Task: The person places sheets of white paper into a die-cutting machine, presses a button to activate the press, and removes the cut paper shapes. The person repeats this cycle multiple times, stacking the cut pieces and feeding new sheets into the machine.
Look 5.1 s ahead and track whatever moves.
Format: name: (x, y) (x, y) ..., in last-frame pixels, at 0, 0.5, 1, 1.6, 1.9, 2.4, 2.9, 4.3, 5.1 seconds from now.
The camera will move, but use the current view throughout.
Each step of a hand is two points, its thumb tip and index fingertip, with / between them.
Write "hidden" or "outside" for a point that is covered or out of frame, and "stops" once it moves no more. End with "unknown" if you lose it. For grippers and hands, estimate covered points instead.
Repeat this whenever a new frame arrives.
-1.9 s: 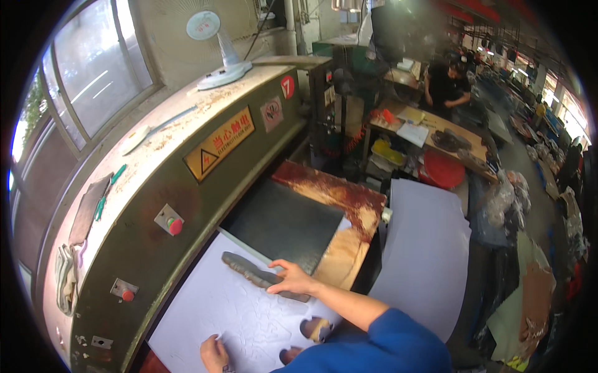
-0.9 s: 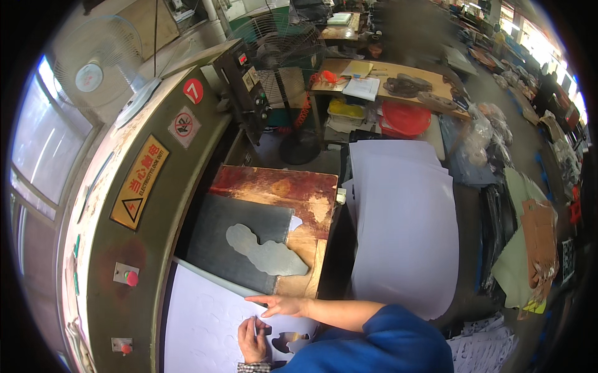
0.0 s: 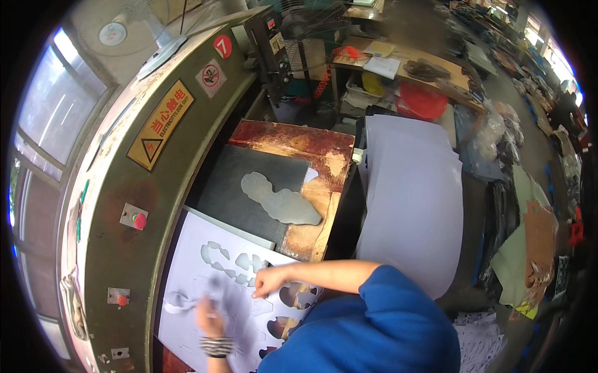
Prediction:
bunch of white cut paper shapes: (213, 300) (246, 310) (104, 303) (237, 331) (222, 326) (106, 327) (214, 351) (210, 346) (99, 347)
left hand: (206, 308)/(204, 299) (247, 311)/(244, 301) (67, 309)/(77, 306) (253, 344)/(250, 335) (217, 326)/(222, 328) (72, 341)/(74, 334) (248, 362)/(240, 352) (193, 346)/(203, 343) (86, 364)/(87, 360)
right hand: (254, 299)/(264, 298) (255, 295)/(256, 299) (280, 303)/(272, 296) (249, 323)/(253, 324) (247, 327)/(251, 327) (259, 333)/(260, 329) (255, 347)/(257, 348) (252, 367)/(228, 358) (261, 371)/(238, 360)

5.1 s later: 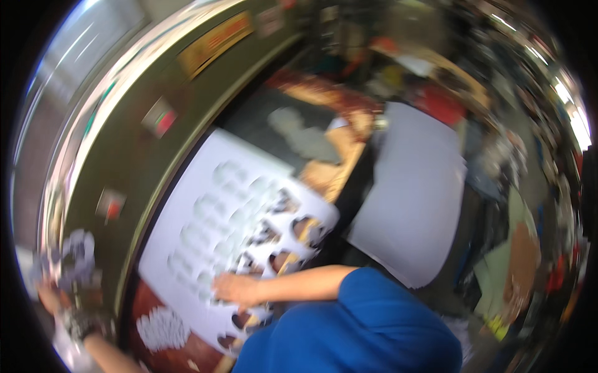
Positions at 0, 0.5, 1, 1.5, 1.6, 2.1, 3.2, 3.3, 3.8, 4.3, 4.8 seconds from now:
white paper sheet with cutouts: (229, 238) (229, 238) (229, 238) (229, 238) (229, 238) (229, 238) (228, 230) (228, 227) stops
bunch of white cut paper shapes: (70, 261) (185, 299) (164, 296) (61, 298) (77, 306) (110, 341) hidden hidden hidden hidden hidden
left hand: (50, 281)/(52, 276) (216, 325)/(211, 310) (156, 308)/(161, 308) unknown
right hand: (240, 313)/(218, 296) (227, 319)/(231, 319) (232, 313)/(235, 314) (233, 321)/(228, 317) (231, 315)/(221, 308) (296, 174)/(288, 177) (283, 195)/(292, 179) (282, 195)/(291, 181) (277, 194)/(285, 186) stops

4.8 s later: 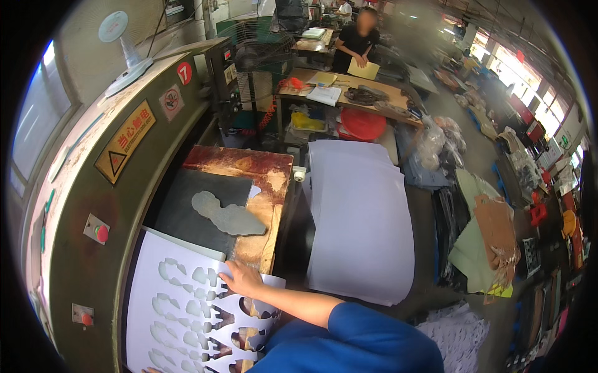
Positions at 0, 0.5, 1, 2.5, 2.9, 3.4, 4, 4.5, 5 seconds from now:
gray sole-shaped cutting die: (228, 216) (228, 216) (228, 216) (221, 216) (221, 217) (219, 218) (195, 232) (150, 356) (151, 357)
red wooden sliding press table: (196, 294) (196, 294) (196, 294) (196, 294) (196, 294) (196, 294) (196, 294) (196, 294) (210, 315)
left hand: (148, 368)/(142, 371) (139, 366)/(138, 370) outside outside outside outside outside outside outside
right hand: (222, 275)/(229, 265) (221, 272)/(227, 263) (254, 272)/(257, 269) (246, 241)/(233, 215) (244, 241)/(231, 216) (243, 244)/(231, 217) (215, 262)/(201, 230) outside/(143, 358) (143, 348)/(124, 319)

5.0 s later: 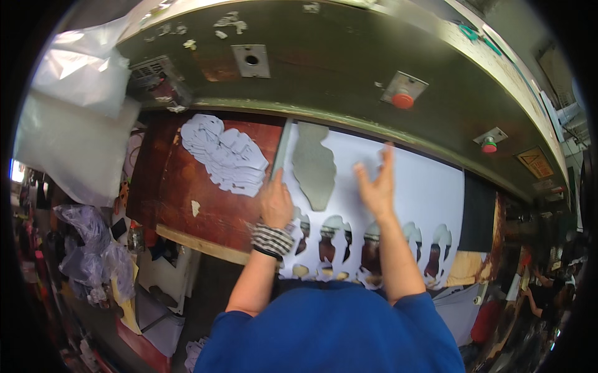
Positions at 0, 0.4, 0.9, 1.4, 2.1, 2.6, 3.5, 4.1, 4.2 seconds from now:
gray sole-shaped cutting die: (314, 165) (314, 165) (314, 165) (314, 165) (327, 163) (344, 176) (326, 148) (320, 137) (316, 140)
white paper sheet with cutouts: (364, 200) (356, 184) (351, 176) (347, 174) (367, 205) (364, 209) (348, 189) (353, 184) (358, 185)
red wooden sliding press table: (350, 200) (342, 188) (346, 181) (355, 175) (350, 207) (347, 215) (334, 200) (356, 183) (360, 184)
left hand: (283, 186)/(279, 169) (278, 181)/(271, 185) (254, 167)/(252, 163) (260, 184)/(256, 182) (263, 251)/(258, 245) (264, 245)/(260, 242) (247, 170)/(246, 170) (238, 187)/(234, 183) (239, 196)/(236, 190)
right hand: (360, 169)/(392, 147) (471, 133)/(498, 147) (445, 189)/(448, 194) (418, 166)/(429, 162) (335, 210)/(360, 167) (345, 210)/(370, 177) (462, 177)/(467, 183) (346, 167)/(370, 137) (323, 183)/(344, 146)

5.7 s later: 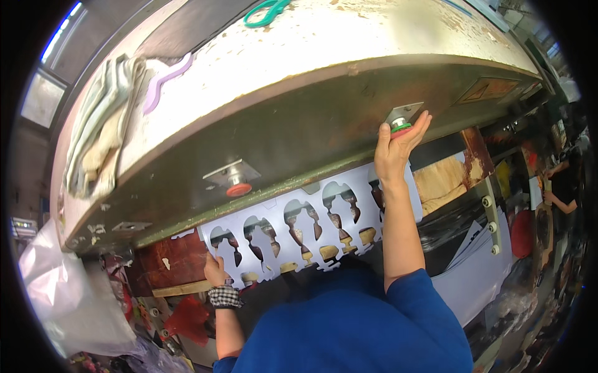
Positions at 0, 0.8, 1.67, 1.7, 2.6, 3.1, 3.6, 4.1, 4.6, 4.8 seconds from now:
gray sole-shaped cutting die: hidden (308, 190) (353, 232) (359, 230) (398, 253) (398, 253) (398, 253) (433, 222) (457, 212) (454, 203)
white paper sheet with cutouts: (304, 222) (316, 202) (309, 223) (309, 223) (314, 277) (329, 243) (327, 201) (340, 224) (350, 219) (347, 224)
red wooden sliding press table: (304, 224) (352, 197) (313, 241) (313, 242) (333, 291) (386, 244) (402, 211) (390, 242) (382, 237) (376, 240)
left hand: (217, 255)/(213, 251) (221, 251)/(219, 245) (244, 313)/(240, 306) (244, 312)/(241, 306) (237, 324)/(234, 325) (223, 295)/(215, 291) (256, 274)/(245, 273) (263, 296)/(254, 295) (275, 299)/(269, 297) (276, 308)/(265, 302)
right hand: (379, 121)/(427, 113) (411, 198)/(416, 195) (359, 267)/(376, 233) (362, 263)/(379, 233) (426, 200)/(469, 182) (430, 211)/(429, 210) (435, 200)/(447, 185) (408, 243)/(424, 226) (441, 227)/(459, 206) (438, 221)/(460, 194)

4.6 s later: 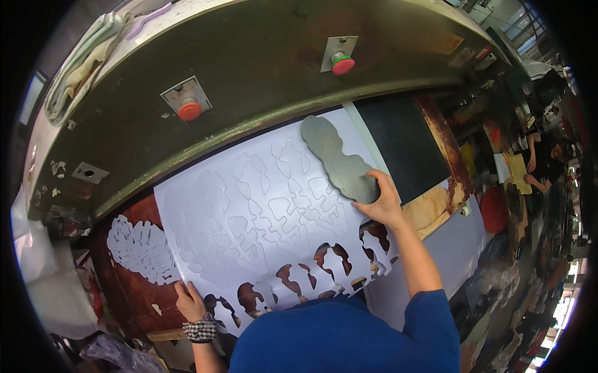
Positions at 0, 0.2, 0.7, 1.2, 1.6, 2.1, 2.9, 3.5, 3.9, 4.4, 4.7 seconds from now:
gray sole-shaped cutting die: (339, 161) (339, 155) (331, 141) (324, 129) (320, 121) (321, 157) (378, 165) (405, 170) stops
white paper sheet with cutouts: (276, 214) (274, 220) (252, 204) (255, 170) (266, 184) (259, 202) (246, 222) (285, 239) (303, 248) stops
bunch of white cut paper shapes: hidden hidden hidden hidden hidden hidden hidden (332, 201) (253, 130) (234, 169) (282, 215)
red wooden sliding press table: (280, 214) (273, 218) (260, 190) (268, 166) (308, 179) (308, 224) (357, 247) stops
left hand: (188, 282)/(184, 281) (188, 291)/(179, 284) (172, 252)/(165, 248) (152, 225)/(152, 224) (154, 222)/(148, 218) (175, 245)/(163, 236) (212, 224)/(195, 217) (344, 227)/(344, 206) (214, 108)/(231, 120) (242, 173)/(249, 170) (290, 254)/(298, 242)
right hand: (358, 201)/(372, 171) (355, 196)/(374, 159) (328, 76)/(371, 59) (345, 116)/(362, 111) (352, 151)/(353, 153) (327, 196)/(342, 158) (378, 171)/(381, 153) (373, 197)/(353, 177) (358, 215)/(349, 202) (314, 231)/(313, 202) (315, 239)/(299, 203)

